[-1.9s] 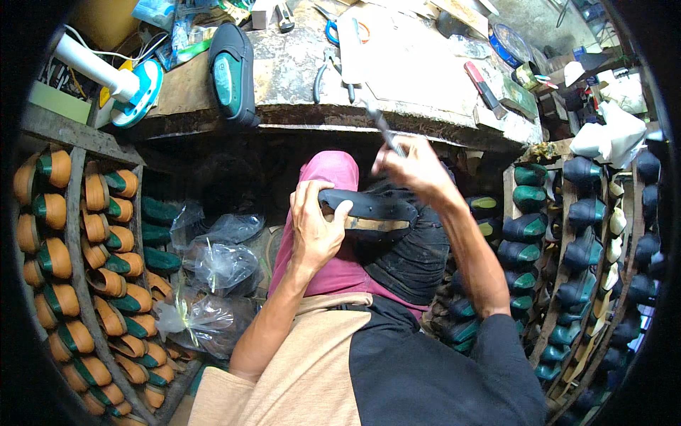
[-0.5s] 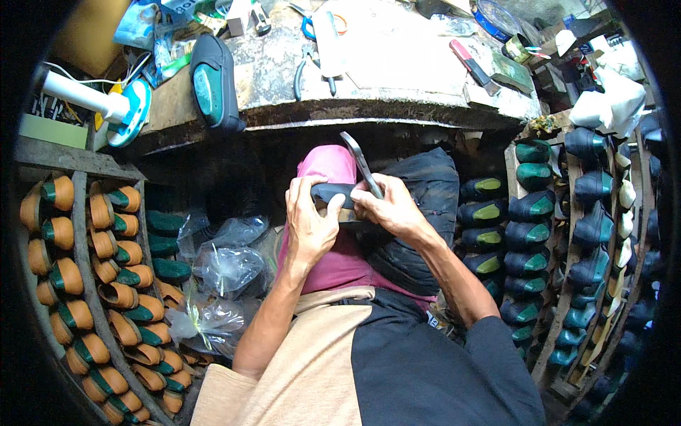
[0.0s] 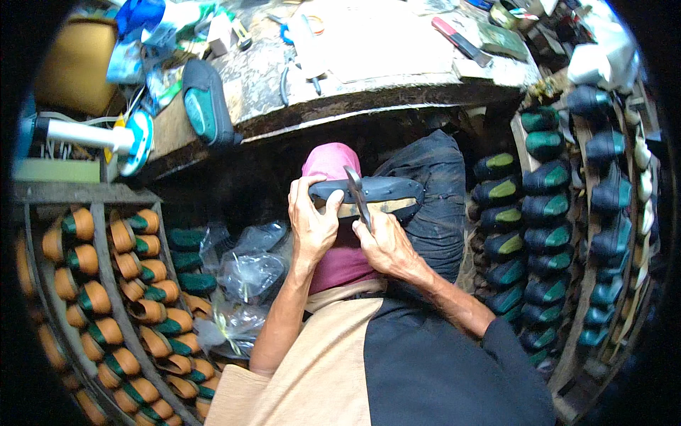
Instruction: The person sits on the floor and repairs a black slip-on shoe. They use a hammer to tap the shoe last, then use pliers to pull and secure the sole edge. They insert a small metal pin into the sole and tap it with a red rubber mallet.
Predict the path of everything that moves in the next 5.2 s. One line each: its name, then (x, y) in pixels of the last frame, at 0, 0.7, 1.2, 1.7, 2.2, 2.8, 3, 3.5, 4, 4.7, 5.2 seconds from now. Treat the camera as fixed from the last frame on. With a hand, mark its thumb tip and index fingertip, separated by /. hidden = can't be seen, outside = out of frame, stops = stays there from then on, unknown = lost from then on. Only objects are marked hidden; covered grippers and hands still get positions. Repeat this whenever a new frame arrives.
black shoe on a wooden last: (372, 197) (359, 201) (360, 207) (365, 211) (362, 209) (357, 199) (357, 197) (354, 197) (347, 198) (356, 193) (354, 197)
steel lasting pliers with hammer head: (359, 198) (360, 238) (338, 250) (353, 250) (385, 240) (389, 39) (367, 46) (344, 126) (338, 150) (357, 178) (380, 179)
left hand: (338, 195)/(322, 180) (292, 184)/(304, 168) (282, 196)/(300, 190) (293, 198)/(306, 195) (330, 214)/(317, 195) (321, 199)/(311, 183) (325, 198)/(314, 180) (327, 196)/(316, 177) (330, 196)/(319, 178) (328, 194)/(317, 178) (328, 201)/(316, 181)
right hand: (355, 219)/(358, 219) (358, 262)/(366, 274) (341, 272)/(328, 284) (362, 273)/(372, 285) (380, 274)/(387, 277) (389, 59)/(394, 59) (370, 62)/(373, 57) (342, 153)/(346, 156) (329, 179)/(335, 181) (349, 206)/(353, 209) (354, 224)/(357, 217)

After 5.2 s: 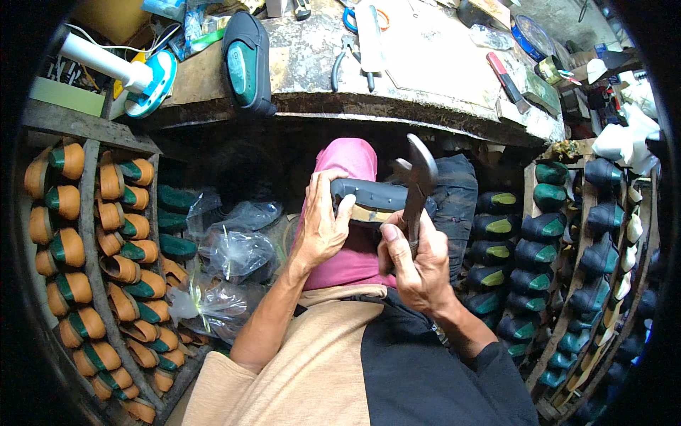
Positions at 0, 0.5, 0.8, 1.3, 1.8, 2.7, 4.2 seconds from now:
black shoe on a wooden last: (377, 202) (360, 205) (410, 229) (399, 238) (393, 229) (384, 221) (402, 237)
steel lasting pliers with hammer head: (416, 194) (450, 221) (455, 253) (434, 240) (401, 242) (395, 239) (425, 267)
left hand: (348, 199)/(342, 176) (329, 159)/(329, 134) (402, 204)/(410, 183) (386, 212)/(403, 194) (372, 213)/(389, 190) (364, 205)/(377, 191) (407, 227)/(394, 213)
right hand: (380, 232)/(383, 224) (435, 243)/(448, 239) (442, 265)/(440, 278) (429, 261)/(448, 262) (423, 268)/(427, 258) (400, 262)/(417, 260) (421, 280)/(428, 299)

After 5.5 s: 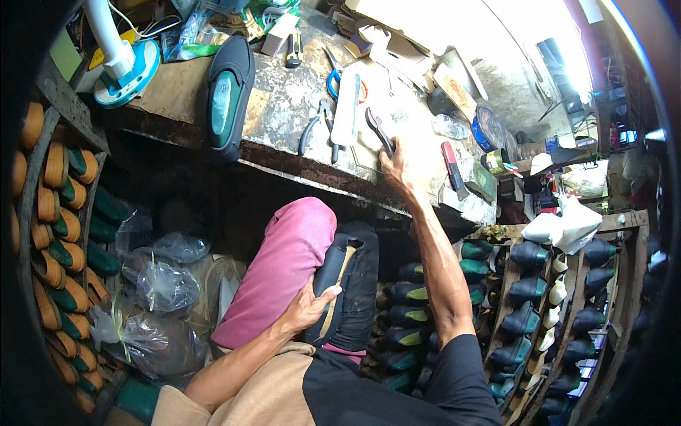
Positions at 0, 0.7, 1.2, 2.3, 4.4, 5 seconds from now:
steel lasting pliers with hammer head: (381, 134) (363, 269) (359, 270) (368, 301) (413, 150) (386, 179)
left hand: (336, 289)/(324, 270) (343, 293)/(333, 277) (342, 295)/(337, 280) (341, 286)/(335, 256) (345, 280)/(336, 247) (344, 272)/(335, 241)
right hand: (383, 148)/(391, 143) (347, 287)/(348, 294) (342, 287)/(347, 293) (361, 318)/(373, 317) (398, 168)/(402, 167) (375, 194)/(379, 198)

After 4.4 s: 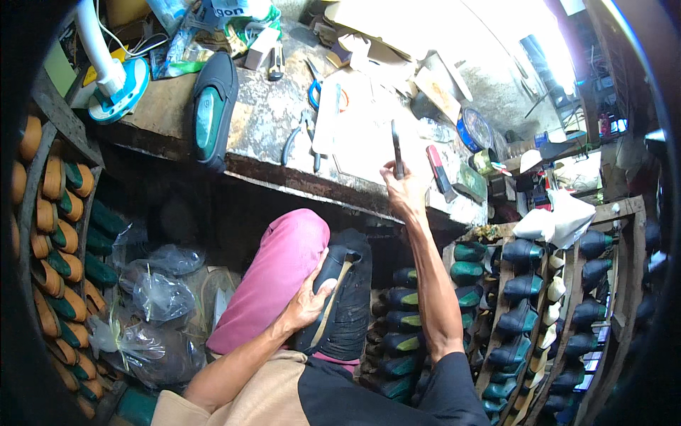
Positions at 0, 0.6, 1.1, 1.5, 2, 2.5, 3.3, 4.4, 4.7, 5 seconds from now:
black shoe on a wooden last: (326, 296) (325, 290) (335, 285) (336, 284) (330, 294) (327, 296) (330, 295) (325, 287) (323, 289) (330, 296)
steel lasting pliers with hammer head: (397, 151) (368, 182) (364, 255) (357, 260) (367, 295) (352, 288) (363, 290) (361, 119) (376, 152) (381, 250)
left hand: (334, 283)/(324, 251) (333, 275)/(323, 245) (340, 285)/(336, 249) (337, 286)/(333, 249) (339, 282)/(328, 248) (336, 280)/(327, 244) (339, 258)/(340, 239) (341, 259)/(335, 234) (342, 260)/(335, 234) (348, 269)/(341, 239)
right hand: (383, 170)/(387, 169) (359, 197)/(364, 201) (344, 275)/(345, 276) (340, 280)/(342, 280) (343, 309)/(345, 311) (345, 305)/(355, 304) (368, 310)/(378, 311) (366, 135)/(375, 128) (368, 173)/(376, 174) (358, 263)/(355, 269)

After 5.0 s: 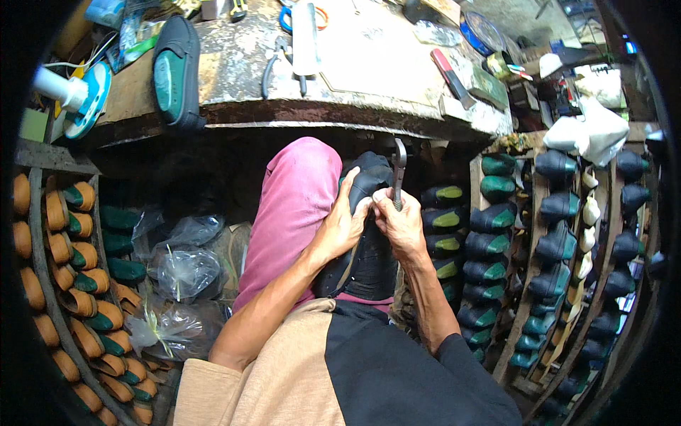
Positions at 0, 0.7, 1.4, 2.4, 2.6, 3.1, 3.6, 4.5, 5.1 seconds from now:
black shoe on a wooden last: (351, 234) (356, 235) (347, 231) (331, 219) (337, 223) (323, 222) stops
steel lasting pliers with hammer head: (398, 175) (388, 175) (387, 201) (420, 92) stops
flat steel blade: (304, 39) (304, 39) (304, 39) (304, 39) (304, 39) (304, 39) (309, 37) (239, 33) (217, 20)
left hand: (367, 201)/(354, 169) (370, 202)/(360, 170) (367, 203)/(352, 170) (325, 213)/(326, 167) (336, 215)/(331, 166) (295, 266)/(296, 233) (311, 96)/(301, 62) (255, 52)/(247, 32) (233, 59)/(220, 42)
right hand: (375, 193)/(374, 200) (371, 193)/(371, 200) (379, 224)/(385, 222) (386, 184)/(388, 177) (371, 207)/(368, 203) (352, 190)/(354, 186) stops

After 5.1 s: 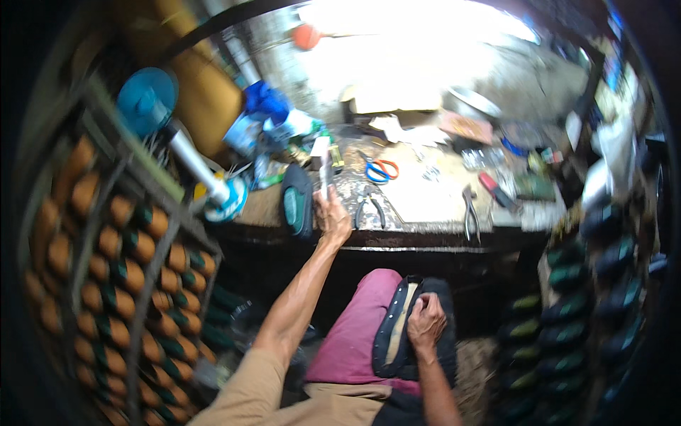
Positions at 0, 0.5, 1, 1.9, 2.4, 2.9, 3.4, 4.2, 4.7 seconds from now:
flat steel blade: (323, 170) (315, 183) (309, 184) (318, 199) (318, 199) (318, 199) (318, 199) (318, 199) hidden
small dark-handled cutting pliers: (369, 208) (369, 208) (369, 208) (369, 208) (369, 208) (370, 202) (393, 212) (404, 343) (416, 340)
left hand: (337, 201)/(327, 187) (328, 205)/(320, 192) (317, 196)/(317, 186) (377, 286)/(384, 273) (410, 296)/(416, 280) (418, 295)/(423, 280) (410, 297)/(414, 278) (402, 311)/(413, 281) (401, 307)/(412, 279)
right hand: (421, 300)/(423, 298) (422, 303)/(424, 301) (419, 302)/(419, 301) (422, 302)/(423, 303) (455, 285)/(454, 283) (373, 213)/(390, 206) (397, 198)/(398, 211) (422, 346)/(406, 370) (425, 339)/(429, 357)

